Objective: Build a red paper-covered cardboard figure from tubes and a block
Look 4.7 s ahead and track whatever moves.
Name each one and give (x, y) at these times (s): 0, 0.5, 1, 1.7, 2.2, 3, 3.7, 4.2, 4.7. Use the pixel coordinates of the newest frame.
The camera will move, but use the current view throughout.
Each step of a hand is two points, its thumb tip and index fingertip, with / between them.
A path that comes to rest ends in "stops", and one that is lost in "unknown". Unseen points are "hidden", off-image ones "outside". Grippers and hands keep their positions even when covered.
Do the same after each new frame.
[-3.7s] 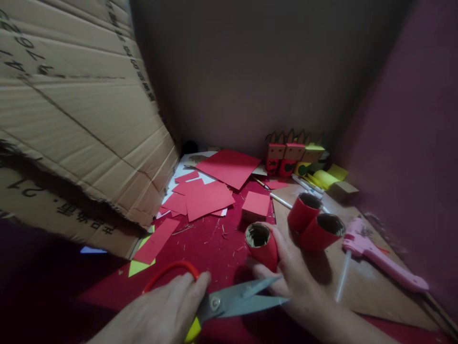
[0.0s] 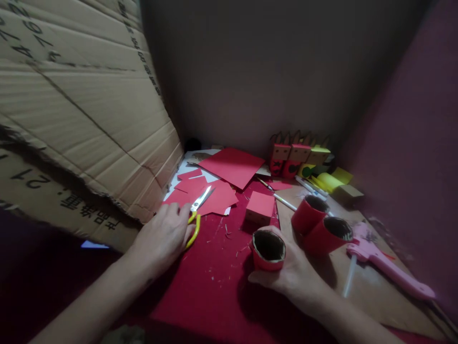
red paper-covered cardboard tube: (268, 251) (271, 252) (270, 255) (268, 250) (267, 246) (267, 250) (259, 243) (261, 240) (258, 237)
left hand: (196, 223)/(193, 219) (264, 268)/(265, 261) (270, 269)/(277, 259) (220, 223)/(223, 220) (272, 269)/(275, 236) (277, 279)/(282, 239) (264, 270)/(271, 227) (257, 256)/(265, 229) (254, 250)/(266, 230)
right hand: (250, 277)/(256, 242) (249, 283)/(253, 240) (255, 271)/(256, 245) (252, 270)/(259, 244) (251, 266)/(255, 243) (254, 269)/(251, 241) (250, 261)/(252, 234) (250, 258)/(253, 237) (257, 253)/(255, 237)

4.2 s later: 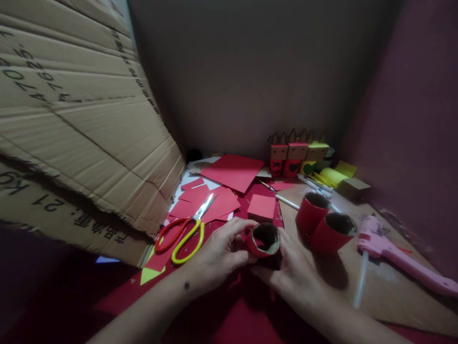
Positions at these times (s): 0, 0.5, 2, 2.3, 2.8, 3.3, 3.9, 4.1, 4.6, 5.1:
cardboard block with red top: (261, 209) (261, 209) (261, 209) (261, 209) (261, 209) (257, 197) (275, 211) (274, 212) (273, 212) (267, 207)
left hand: (259, 260)/(265, 231) (256, 253)/(266, 232) (259, 264)/(271, 233) (263, 263)/(268, 231) (244, 222)/(251, 191) (257, 209)/(250, 182) (268, 225)/(267, 186) (268, 228)/(270, 189) (270, 240)/(267, 177) (268, 234)/(265, 178)
right hand: (254, 262)/(255, 240) (260, 256)/(257, 240) (260, 252)/(262, 236) (261, 251)/(262, 234) (260, 253)/(260, 238) (261, 253)/(262, 240) (259, 241)/(263, 208) (259, 242)/(262, 212) (258, 243)/(261, 213) (258, 243)/(259, 209)

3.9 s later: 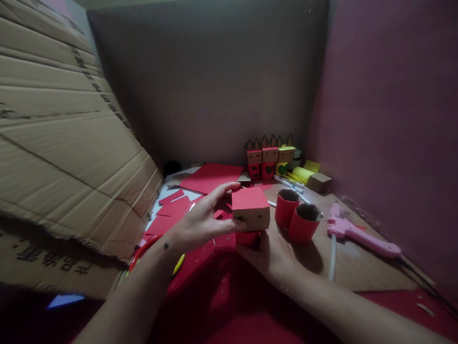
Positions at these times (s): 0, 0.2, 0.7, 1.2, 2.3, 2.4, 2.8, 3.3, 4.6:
red paper-covered cardboard tube: (248, 237) (249, 238) (249, 239) (247, 237) (248, 239) (246, 240) (241, 241) (237, 243) (233, 217)
cardboard block with red top: (250, 209) (250, 210) (249, 210) (244, 207) (244, 207) (244, 209) (245, 208) (243, 213) (265, 199)
left hand: (246, 224)/(243, 187) (245, 227)/(246, 190) (249, 238)/(242, 180) (248, 233)/(240, 181) (246, 234)/(236, 178) (248, 237)/(233, 176) (242, 244)/(228, 182) (250, 247)/(254, 213) (243, 233)/(241, 214)
right hand: (242, 243)/(242, 209) (242, 244)/(242, 214) (241, 245)/(241, 215) (241, 245)/(239, 212) (241, 245)/(242, 217) (243, 241)/(255, 202) (253, 227)/(269, 182) (246, 214)/(241, 197) (281, 183)/(268, 177)

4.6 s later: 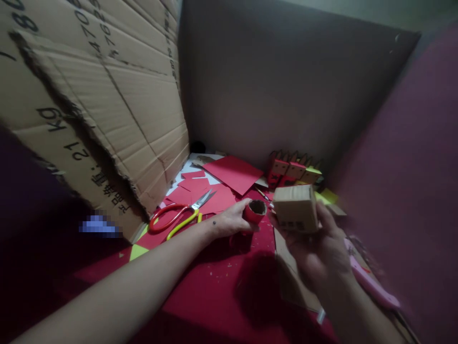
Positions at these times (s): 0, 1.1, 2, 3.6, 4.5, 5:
scissors with red and yellow handles: (194, 207) (194, 207) (194, 207) (235, 260) (231, 273) hidden
red paper-covered cardboard tube: (254, 213) (229, 178) (261, 225) (296, 276) (293, 290) (292, 285)
cardboard block with red top: (296, 209) hidden (262, 209) stops
left hand: (261, 231)/(262, 214) (249, 186)/(234, 167) (278, 237)/(268, 217) (222, 272)/(240, 252) (221, 289)/(229, 279) unknown

